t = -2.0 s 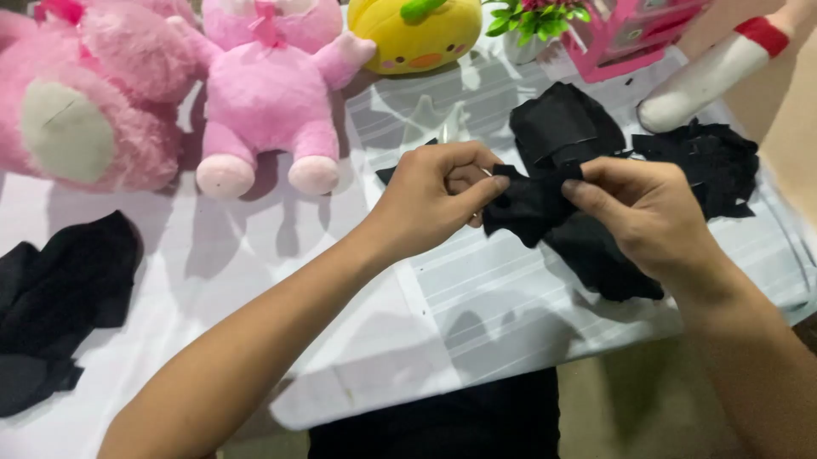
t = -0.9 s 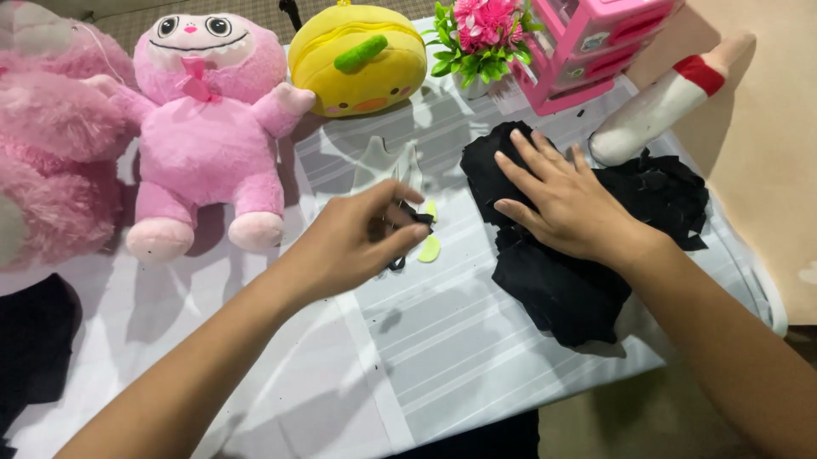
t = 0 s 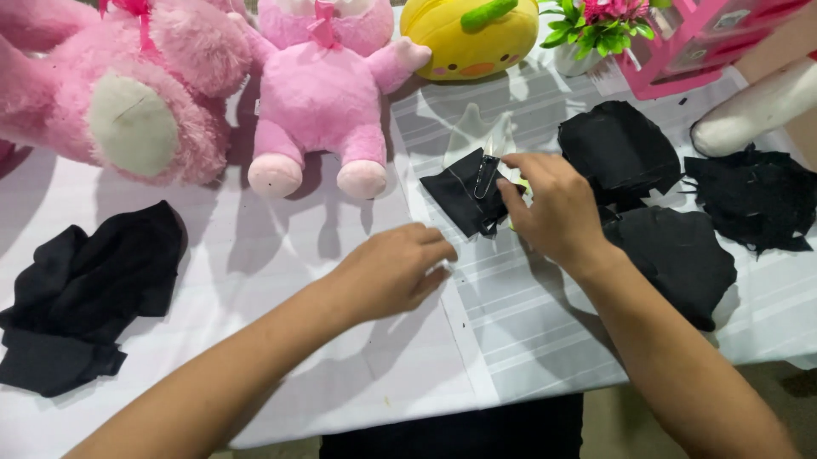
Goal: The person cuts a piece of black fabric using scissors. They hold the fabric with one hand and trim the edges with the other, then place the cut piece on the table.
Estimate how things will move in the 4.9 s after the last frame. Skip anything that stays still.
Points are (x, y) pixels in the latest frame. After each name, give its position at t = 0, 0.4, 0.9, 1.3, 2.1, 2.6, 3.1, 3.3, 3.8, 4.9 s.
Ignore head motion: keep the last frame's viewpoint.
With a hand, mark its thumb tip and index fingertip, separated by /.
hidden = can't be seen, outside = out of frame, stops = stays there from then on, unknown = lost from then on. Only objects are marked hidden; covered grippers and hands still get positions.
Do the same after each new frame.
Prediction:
black fabric piece with chalk line: (462, 193) (462, 193) (462, 193) (462, 193) (462, 193) (462, 193) (462, 193) (462, 193) (475, 200) (414, 214)
small thread snip scissors: (486, 171) (486, 171) (486, 171) (486, 171) (486, 171) (486, 171) (486, 171) (486, 171) (501, 176) (534, 143)
left hand: (441, 271)/(449, 261) (452, 198)/(452, 184) (436, 204)/(443, 191) (458, 248)/(459, 238) (462, 253)/(470, 234) (458, 252)/(463, 237) (455, 252)/(458, 241) (451, 261)/(456, 247) (470, 186)/(460, 171) (391, 185)/(408, 186)
right hand: (501, 181)/(504, 158) (485, 205)/(483, 187) (497, 210)/(504, 193) (518, 163)/(518, 160) outside (525, 169)/(507, 143) (478, 192)/(476, 170) (471, 201)/(467, 170) (486, 197)/(484, 178) (533, 154)/(530, 133)

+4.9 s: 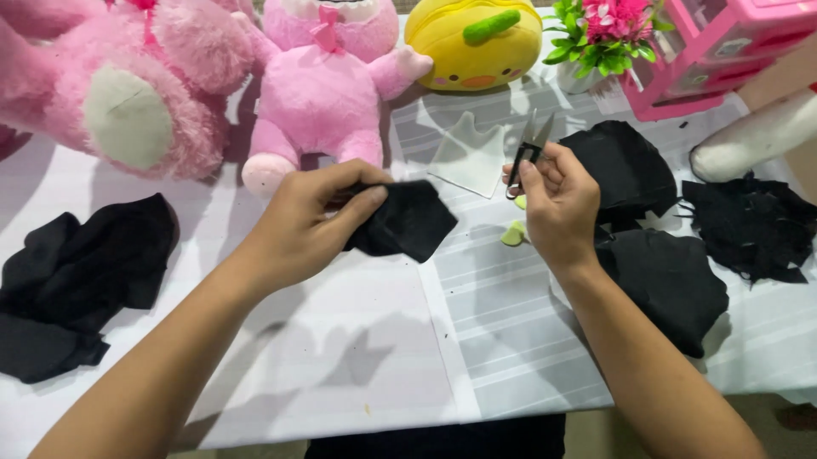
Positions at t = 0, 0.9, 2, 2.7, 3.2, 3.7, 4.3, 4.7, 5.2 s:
black fabric piece with chalk line: (402, 219) (381, 275) (403, 249) (426, 216) (414, 250) (217, 313) (328, 339) (371, 279) (392, 249)
small thread snip scissors: (527, 156) (459, 222) (459, 241) (508, 203) (487, 236) (481, 213) (446, 240) (423, 258) (436, 230)
left hand: (377, 189)/(395, 191) (390, 245)/(394, 247) (388, 251)/(380, 250) (378, 241)/(378, 235) (356, 227)/(376, 220) (196, 293)/(211, 311) (317, 312)/(337, 319) (353, 240)/(365, 234) (361, 258)/(375, 231)
right hand: (525, 166)/(524, 146) (413, 240)/(403, 221) (410, 232)/(406, 233) (473, 182)/(464, 186) (453, 267)/(432, 248) (438, 222)/(431, 225) (367, 243)/(346, 255) (382, 289)/(378, 287) (389, 246)/(359, 222)

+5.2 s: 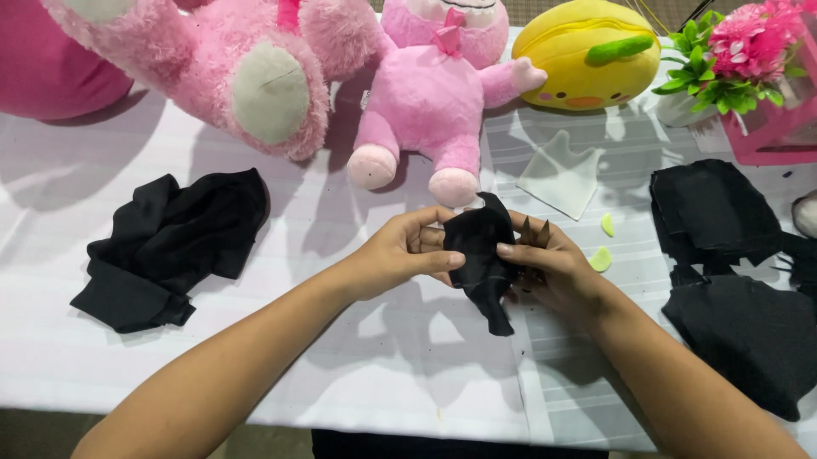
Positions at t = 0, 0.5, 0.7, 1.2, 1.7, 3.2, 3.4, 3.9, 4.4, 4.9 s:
black fabric piece with chalk line: (483, 255) (473, 238) (469, 237) (478, 231) (471, 238) (463, 253) (459, 258) (455, 252) (450, 251) (445, 250)
left hand: (464, 260)/(475, 234) (448, 249)/(453, 236) (442, 253)/(454, 222) (443, 257)/(465, 190) (443, 260)/(465, 188) (441, 223)/(466, 202) (460, 249)/(469, 184) (436, 222)/(468, 210) (438, 234)/(470, 235) (434, 240)/(465, 253)
right hand: (494, 252)/(463, 224) (502, 233)/(481, 229) (500, 236)/(476, 218) (502, 244)/(490, 183) (500, 237)/(480, 226) (500, 243)/(476, 192) (500, 237)/(476, 193) (502, 231)/(479, 192) (482, 258)/(468, 204) (480, 248)/(467, 210)

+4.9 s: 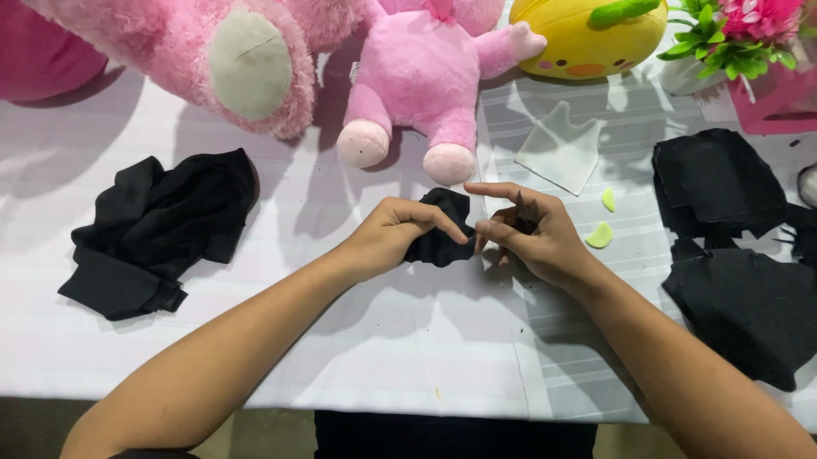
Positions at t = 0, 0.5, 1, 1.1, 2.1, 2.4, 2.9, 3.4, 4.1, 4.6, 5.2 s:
black fabric piece with chalk line: (442, 231) (442, 238) (445, 244) (445, 246) (459, 230) (458, 223) (455, 228) (455, 229) (450, 231) (426, 214) (435, 223)
small thread snip scissors: (521, 219) (517, 225) (505, 239) (501, 239) (527, 216) (524, 217) (525, 218) (523, 218) (520, 222) (500, 233) (490, 236)
left hand: (430, 221)/(463, 234) (436, 232)/(470, 246) (441, 238)/(471, 221) (442, 238)/(470, 223) (449, 235)/(469, 230) (452, 237)/(467, 225) (455, 247)/(475, 236) (455, 251)/(471, 235) (456, 240)/(469, 225) (446, 223)/(455, 204) (451, 237)/(460, 201)
right hand: (478, 228)/(464, 189) (480, 220)/(471, 204) (463, 246)/(453, 206) (464, 240)/(446, 210) (489, 206)/(481, 189) (488, 207)/(479, 190) (486, 207)/(477, 191) (485, 206)/(476, 190) (483, 212)/(480, 200) (499, 232)/(472, 237) (489, 230)/(471, 237)

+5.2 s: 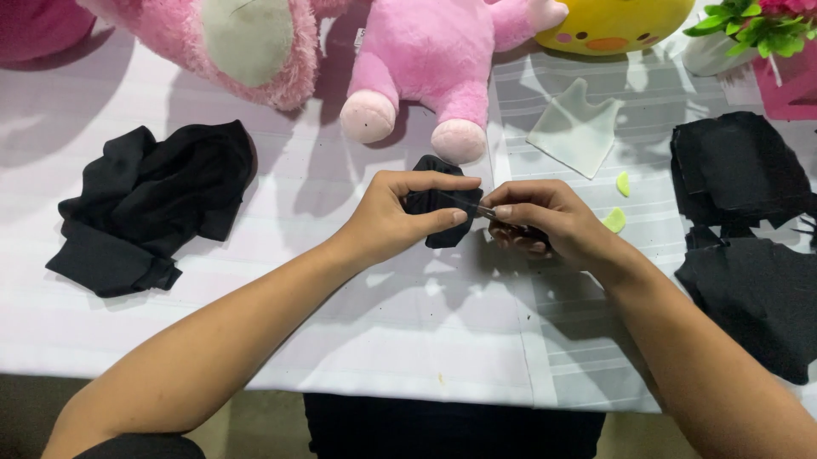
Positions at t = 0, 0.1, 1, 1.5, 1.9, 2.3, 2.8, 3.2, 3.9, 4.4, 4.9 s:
small thread snip scissors: (499, 217) (498, 220) (496, 222) (492, 220) (492, 219) (489, 219) (487, 218) (486, 219) (497, 205) (501, 192) (504, 200)
left hand: (459, 216)/(470, 179) (461, 218)/(471, 181) (467, 230)/(481, 189) (467, 228)/(481, 187) (468, 229)/(481, 184) (470, 233)/(485, 187) (471, 232)/(484, 184) (470, 232)/(484, 184) (444, 175)/(479, 151) (443, 179)/(470, 157) (438, 181)/(472, 156)
right hand: (498, 211)/(480, 218) (496, 214)/(479, 222) (487, 213)/(478, 229) (486, 214)/(478, 227) (484, 212)/(483, 231) (480, 211)/(483, 231) (480, 211)/(481, 231) (479, 211)/(481, 231) (473, 213)/(478, 219) (488, 200)/(489, 205) (489, 208)/(485, 211)

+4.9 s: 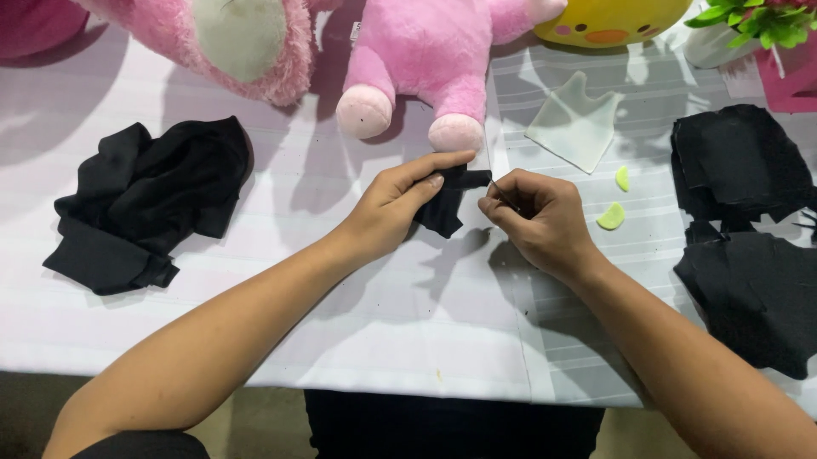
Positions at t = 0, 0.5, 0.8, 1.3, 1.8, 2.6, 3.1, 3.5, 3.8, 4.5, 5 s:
left hand: (435, 176)/(469, 150) (444, 178)/(477, 153) (442, 184)/(473, 166) (442, 187)/(468, 177) (431, 197)/(467, 169) (425, 208)/(470, 176) (420, 209)/(473, 181) (425, 209)/(472, 180) (429, 209)/(475, 181) (436, 205)/(475, 181) (459, 210)/(482, 188)
right hand: (488, 203)/(483, 206) (477, 201)/(480, 203) (478, 200)/(480, 207) (479, 201)/(482, 207) (479, 202)/(483, 208) (480, 201)/(481, 208) (482, 202)/(480, 207) (481, 201)/(480, 209) (482, 201)/(482, 207) (480, 201)/(481, 208) (476, 205)/(467, 166)

